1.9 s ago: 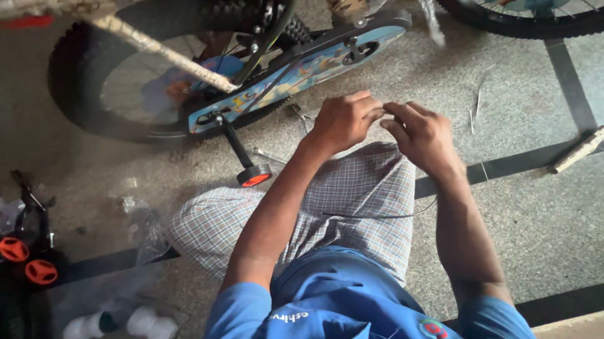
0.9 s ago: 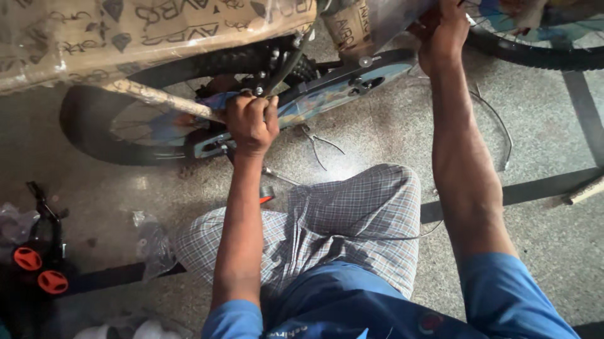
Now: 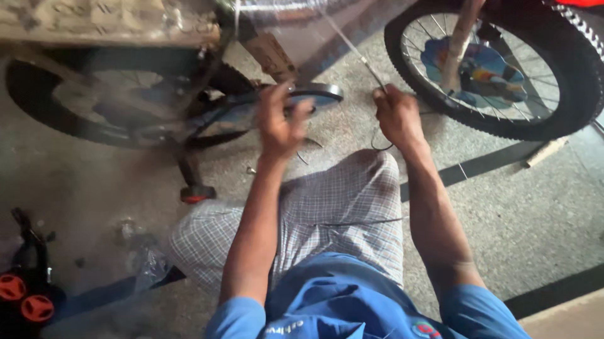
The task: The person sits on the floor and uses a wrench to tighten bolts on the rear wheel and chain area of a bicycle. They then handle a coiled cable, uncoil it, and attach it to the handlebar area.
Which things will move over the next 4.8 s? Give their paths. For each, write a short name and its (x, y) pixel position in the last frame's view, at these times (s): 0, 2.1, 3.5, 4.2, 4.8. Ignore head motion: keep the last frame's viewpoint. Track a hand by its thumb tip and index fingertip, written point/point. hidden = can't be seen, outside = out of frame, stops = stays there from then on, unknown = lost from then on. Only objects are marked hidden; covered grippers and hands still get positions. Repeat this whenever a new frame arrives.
child's bicycle in protective wrapping: (269, 52) (314, 22) (284, 42) (284, 40) (274, 48)
thin black brake cable: (379, 143) (489, 135) (443, 133) (441, 134) (427, 152)
left hand: (298, 100)/(282, 84) outside (381, 24)/outside (366, 28)/outside (375, 23)/outside
right hand: (378, 91)/(378, 99) (506, 24)/(499, 14) (439, 9)/outside (424, 10)/(431, 19) (410, 1)/(417, 3)

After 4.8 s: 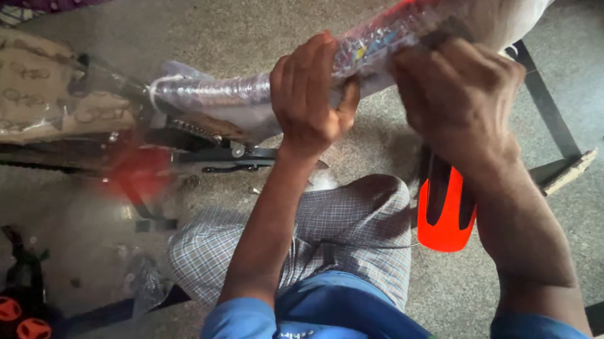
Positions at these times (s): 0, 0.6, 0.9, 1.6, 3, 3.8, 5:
child's bicycle in protective wrapping: (236, 104) (225, 109) (230, 108) (244, 89) (239, 115) (239, 111) (228, 115)
thin black brake cable: (401, 247) (387, 268) (401, 275) (427, 264) (411, 288) (408, 280) (412, 280)
left hand: (357, 76)/(331, 39) (351, 68)/(325, 47) (369, 74)/(340, 30) (362, 64)/(357, 40) (379, 85)/(343, 21) (372, 89)/(350, 39) (360, 84)/(346, 32)
right hand: (397, 59)/(404, 65) (430, 66)/(430, 62) (404, 61)/(406, 65) (516, 63)/(498, 60) (453, 90)/(443, 82) (434, 78)/(424, 78) (453, 61)/(444, 61)

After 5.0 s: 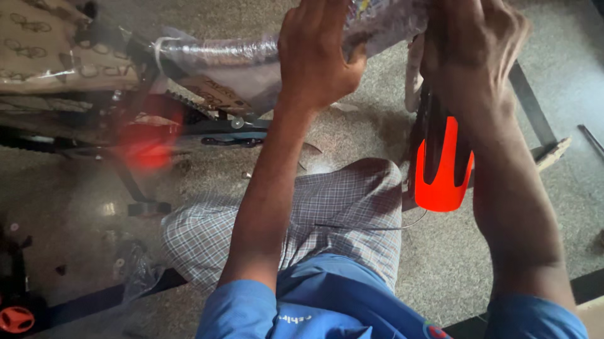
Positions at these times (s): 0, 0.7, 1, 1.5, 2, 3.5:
thin black brake cable: (415, 220) (427, 224) (430, 222) (428, 218) (429, 217) (406, 229)
left hand: (364, 45)/outside (369, 11)/(360, 24) (401, 6)/(395, 8) (389, 6)/(383, 7) (384, 2)/(381, 1) unknown
right hand: (449, 9)/(441, 5) (486, 15)/(497, 17) (431, 28)/(430, 32) (479, 62)/(477, 42) (448, 44)/(454, 36) (448, 51)/(424, 39)

